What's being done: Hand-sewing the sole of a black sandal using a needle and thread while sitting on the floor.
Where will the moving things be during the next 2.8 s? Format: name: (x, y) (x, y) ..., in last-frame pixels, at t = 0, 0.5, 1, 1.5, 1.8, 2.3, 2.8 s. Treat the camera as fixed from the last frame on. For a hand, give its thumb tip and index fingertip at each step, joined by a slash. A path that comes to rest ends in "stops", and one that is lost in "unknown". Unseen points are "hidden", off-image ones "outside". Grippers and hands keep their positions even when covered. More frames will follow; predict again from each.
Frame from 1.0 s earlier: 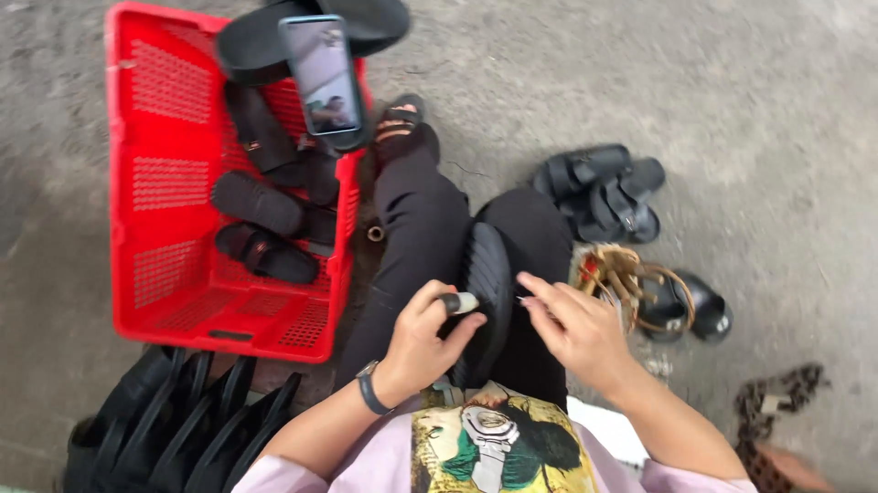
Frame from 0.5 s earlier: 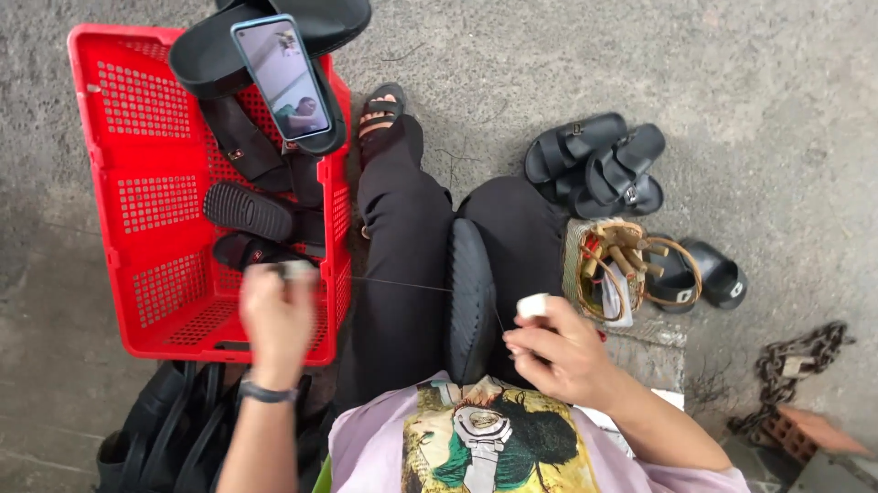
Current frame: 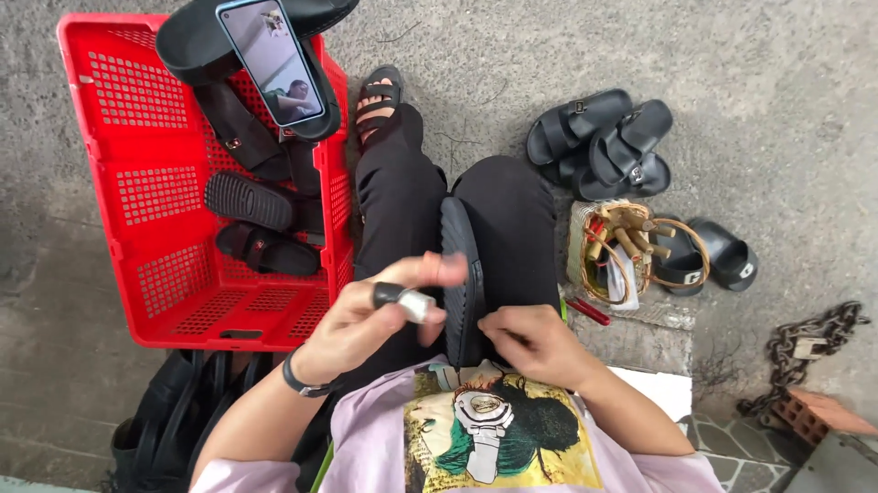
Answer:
red thread snips: (589, 311) (589, 311) (582, 309) (563, 306) (543, 303) (498, 274) (475, 265)
sewing awl needle: (516, 317) (526, 302) (577, 277) (623, 298) (582, 310) (538, 297) (488, 281)
thin black thread: (443, 286) (492, 288) (512, 276) (492, 275) (403, 257) (378, 259) hidden
left hand: (397, 311)/(439, 317) (475, 310)/(421, 302) (475, 321)/(476, 269) (490, 274)/(479, 266) (501, 268)/(494, 259) (490, 261)/(478, 250) (441, 285)/(421, 274)
right hand: (490, 330)/(482, 333) (523, 309)/(521, 310) (567, 297)/(578, 275) (613, 304)/(610, 293) (557, 302)/(543, 285) (483, 279)/(487, 255) (485, 266)/(485, 239)

